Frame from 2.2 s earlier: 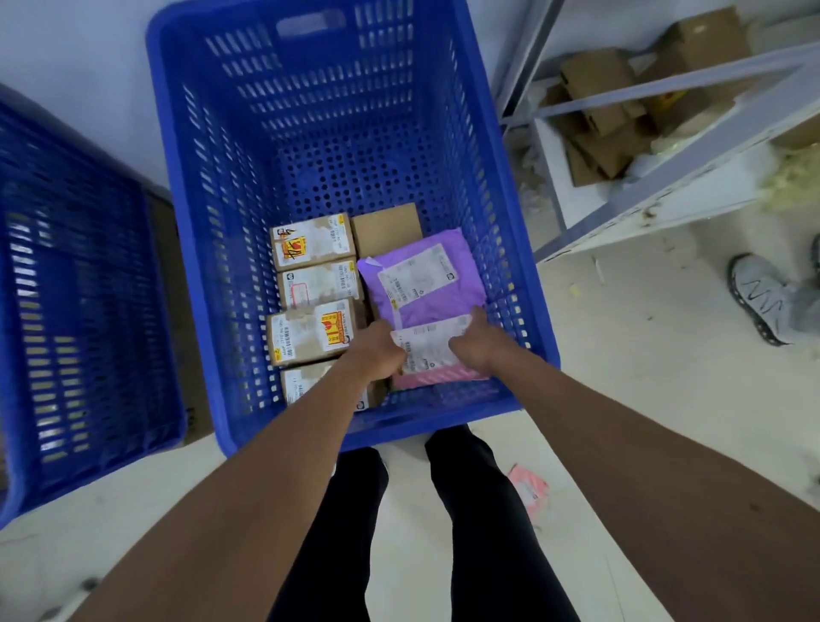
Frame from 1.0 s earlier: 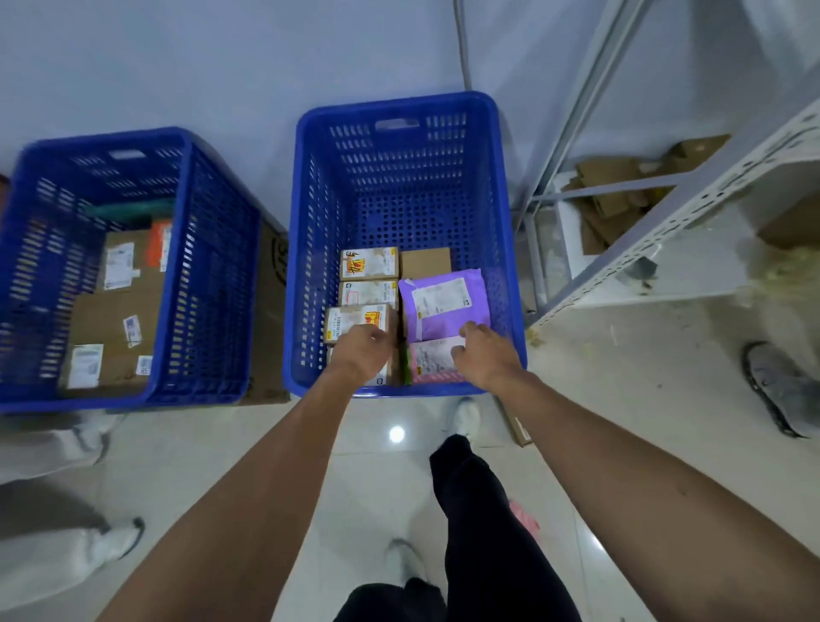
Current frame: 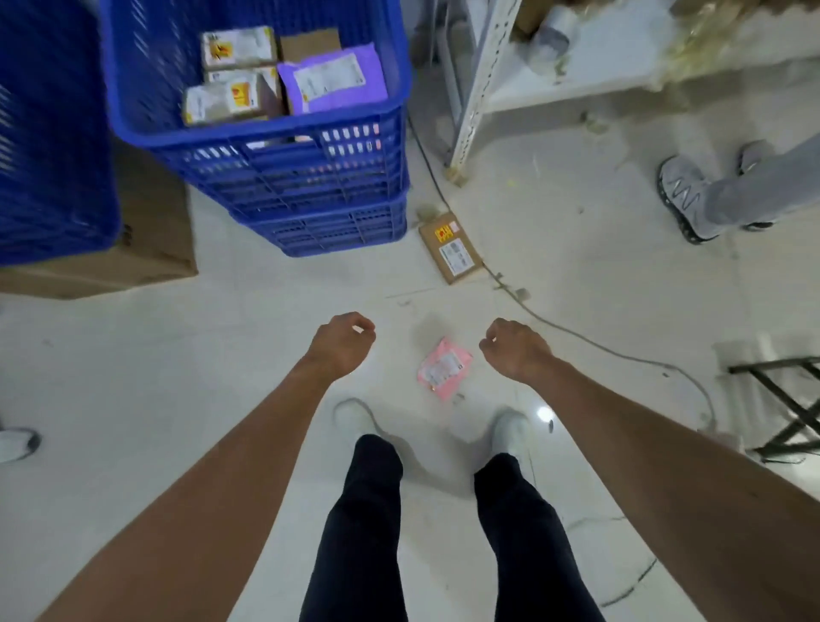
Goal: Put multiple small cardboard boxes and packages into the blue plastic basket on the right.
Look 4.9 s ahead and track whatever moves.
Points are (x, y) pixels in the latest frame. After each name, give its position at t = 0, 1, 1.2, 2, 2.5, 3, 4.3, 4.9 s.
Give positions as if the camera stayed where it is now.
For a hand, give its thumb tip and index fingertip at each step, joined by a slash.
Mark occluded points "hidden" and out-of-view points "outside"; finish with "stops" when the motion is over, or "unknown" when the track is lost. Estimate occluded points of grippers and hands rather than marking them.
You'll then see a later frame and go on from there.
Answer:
pink mailer bag with white label: (443, 368) (444, 372) (443, 368) (389, 311) (220, 237) (226, 65) (343, 155) (331, 126)
left hand: (370, 333)/(377, 333) (428, 375)/(430, 373) (428, 370)/(430, 366) (344, 314)/(352, 301) (92, 258)/(97, 245) (59, 46)/(73, 51) (296, 111)/(294, 122) (246, 51)/(255, 72)
right hand: (486, 341)/(490, 338) (458, 361)/(466, 349) (463, 358)/(469, 354) (436, 303)/(436, 291) (284, 229)/(255, 223) (282, 4)/(278, 16) (347, 112)/(388, 114) (337, 42)/(361, 68)

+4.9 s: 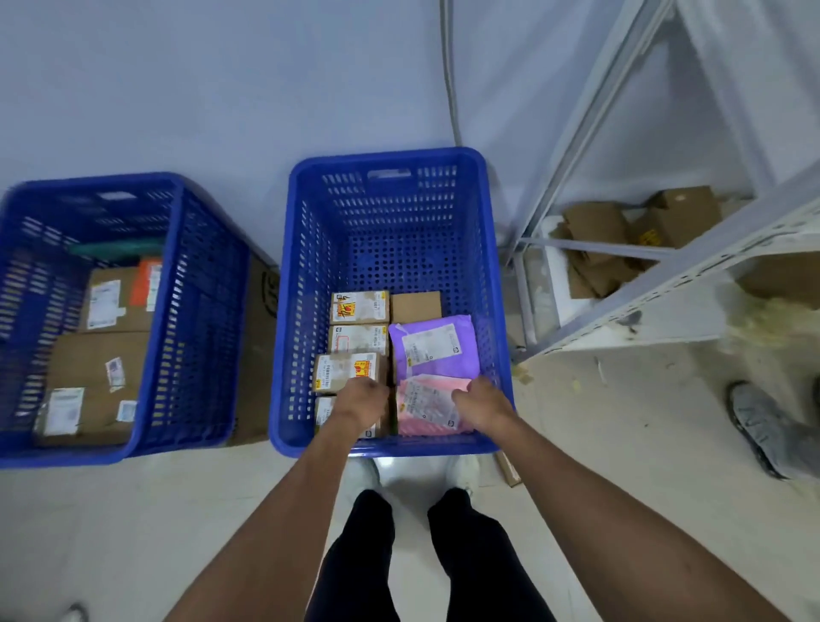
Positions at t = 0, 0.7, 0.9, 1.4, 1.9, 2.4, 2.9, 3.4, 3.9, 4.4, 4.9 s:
flat cardboard box with yellow sticker: (507, 468) (507, 468) (507, 468) (507, 468) (516, 450) (527, 474) (586, 525) (568, 585) outside (208, 602) (115, 444)
left hand: (383, 392)/(386, 403) (402, 508)/(408, 525) (446, 546)/(449, 551) (505, 473)/(504, 465) (503, 437)/(495, 421) (508, 456)/(499, 454) (540, 546)/(523, 534) outside/(470, 616) outside outside (3, 517)/(1, 498)
right hand: (457, 392)/(470, 393) (519, 498)/(518, 494) (562, 535)/(561, 532) (558, 512)/(559, 519) (522, 472)/(519, 473) (549, 491)/(548, 494) (648, 524)/(641, 512) (660, 590)/(639, 552) outside/(459, 576) (292, 589)/(303, 537) (188, 417)/(189, 404)

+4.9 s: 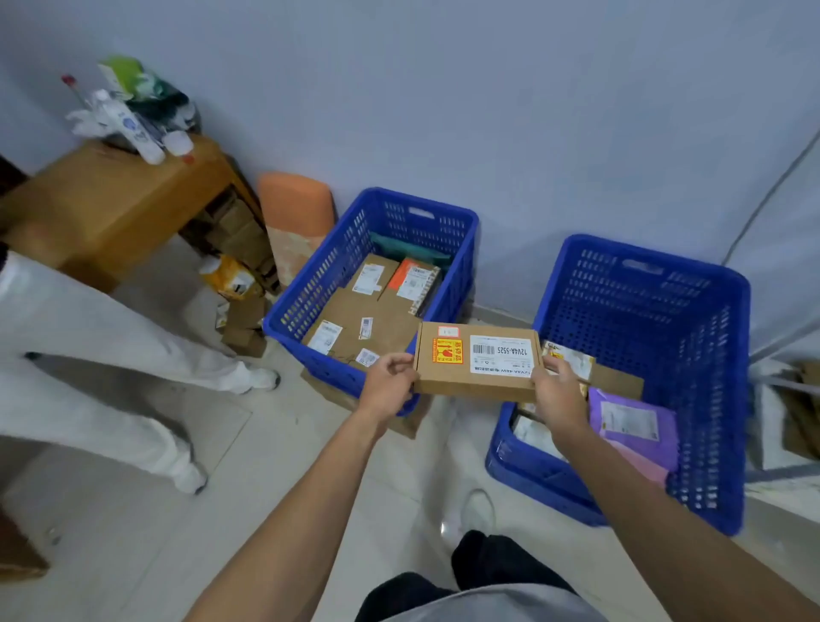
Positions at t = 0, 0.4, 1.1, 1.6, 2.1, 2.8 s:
flat cardboard box with yellow sticker: (478, 362) (508, 313) (629, 292) (651, 290) (596, 329) (586, 338)
left hand: (413, 372)/(414, 361) (452, 318)/(452, 307) (576, 285)/(590, 274) (611, 283)/(606, 285) (570, 323)/(563, 328) (576, 344)/(553, 346)
right hand: (538, 366)/(536, 358) (557, 326)/(565, 315) (674, 325)/(685, 315) (694, 305)/(701, 300) (624, 338)/(631, 337) (612, 357)/(618, 360)

